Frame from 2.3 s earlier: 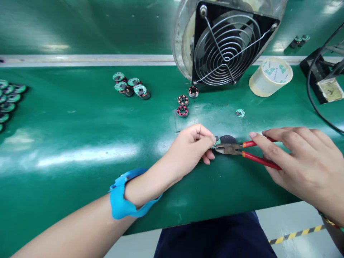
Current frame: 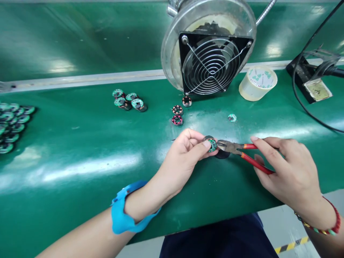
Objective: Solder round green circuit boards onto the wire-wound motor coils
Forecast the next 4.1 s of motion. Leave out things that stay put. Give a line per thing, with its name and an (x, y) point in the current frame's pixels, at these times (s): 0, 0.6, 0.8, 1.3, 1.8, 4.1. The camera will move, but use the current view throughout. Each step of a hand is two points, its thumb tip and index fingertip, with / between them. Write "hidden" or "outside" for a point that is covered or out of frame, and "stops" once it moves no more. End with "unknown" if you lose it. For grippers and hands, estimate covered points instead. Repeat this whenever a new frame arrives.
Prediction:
red-handled cutting pliers: (238, 149) (237, 148) (237, 148) (256, 136) (258, 140) (260, 140)
soldering iron: (329, 70) (329, 70) (329, 70) (329, 70) (329, 70) outside
motor coil with green board attached: (211, 145) (210, 144) (210, 144) (209, 143) (210, 145) (122, 108)
left hand: (213, 141)/(205, 141) (213, 141)/(204, 140) (213, 141)/(204, 141) (213, 139)/(204, 141) (210, 140)/(206, 143) (168, 113)/(170, 104)
right hand: (256, 155)/(251, 139) (257, 154)/(250, 139) (258, 154)/(250, 139) (270, 148)/(267, 130) (264, 153)/(268, 137) outside

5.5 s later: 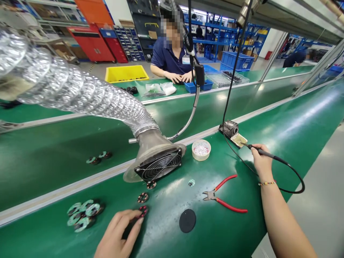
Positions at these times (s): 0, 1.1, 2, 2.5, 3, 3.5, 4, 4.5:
soldering iron: (260, 151) (198, 222) (182, 225) (180, 222) (185, 220) (185, 214) (183, 217) (177, 222)
red wire-wound motor coil: (143, 211) (179, 223) (187, 220) (187, 219) (189, 218) (188, 211) (188, 216) (186, 219)
left hand: (140, 220)/(142, 216) (178, 230)/(179, 234) (187, 223)/(187, 222) (176, 225)/(180, 233) (184, 215)/(182, 226) (172, 217)/(172, 221) (175, 219)/(177, 227) (180, 224)/(177, 235)
right hand: (249, 146)/(249, 145) (200, 230)/(192, 207) (191, 223)/(179, 214) (188, 223)/(181, 210) (189, 223)/(180, 215) (191, 218)/(185, 202) (192, 221)/(182, 206) (191, 223)/(179, 212)

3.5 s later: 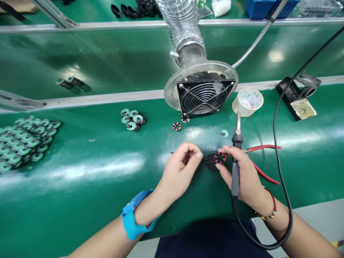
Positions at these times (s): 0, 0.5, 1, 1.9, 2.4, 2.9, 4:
soldering iron: (236, 158) (233, 160) (232, 160) (248, 147) (246, 147) (249, 150) (226, 161)
red wire-wound motor coil: (220, 158) (218, 161) (216, 162) (214, 162) stops
round green circuit board: (224, 133) (224, 133) (224, 133) (224, 133) (225, 140) (230, 154) (213, 162)
left hand: (204, 155)/(202, 158) (205, 157)/(206, 164) (211, 164)/(205, 171) (215, 140)/(217, 137) (223, 141)/(219, 140) (215, 172)/(219, 155) (207, 162)/(209, 166)
right hand: (220, 164)/(221, 148) (220, 167)/(217, 150) (219, 168)/(214, 154) (233, 157)/(234, 140) (230, 155)/(234, 139) (229, 160)/(235, 142) (217, 169)/(212, 149)

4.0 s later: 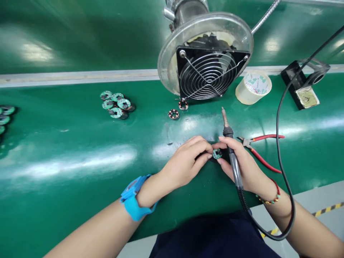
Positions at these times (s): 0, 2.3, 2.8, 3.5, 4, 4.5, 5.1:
soldering iron: (232, 152) (256, 184) (259, 187) (234, 161) (231, 157) (256, 196) (252, 192)
right hand: (221, 160)/(218, 139) (243, 185)/(243, 174) (241, 189)/(244, 178) (221, 158)/(215, 140) (221, 155)/(216, 138) (249, 201)/(241, 185) (244, 195)/(238, 178)

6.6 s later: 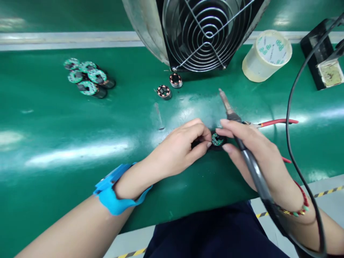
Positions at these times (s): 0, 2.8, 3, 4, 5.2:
soldering iron: (247, 152) hidden (231, 150) (233, 149) hidden

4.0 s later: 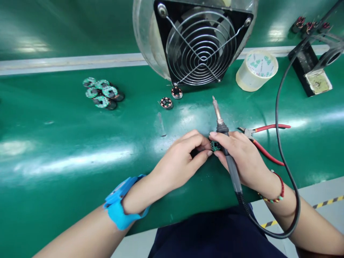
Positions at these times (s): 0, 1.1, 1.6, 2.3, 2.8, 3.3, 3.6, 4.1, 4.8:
soldering iron: (228, 153) hidden hidden (231, 153) (245, 153) (243, 155) (240, 152) (249, 159) (231, 159)
round green circuit board: (215, 145) (215, 145) (215, 144) (215, 144) (223, 146) (220, 149) (221, 146) (223, 152) (213, 151)
left hand: (206, 150)/(208, 155) (202, 148)/(206, 155) (203, 146)/(206, 154) (202, 147)/(205, 154) (215, 149)/(219, 143) (211, 154)/(211, 152) (209, 149)/(209, 148) (217, 154)/(223, 142) (217, 149)/(226, 144)

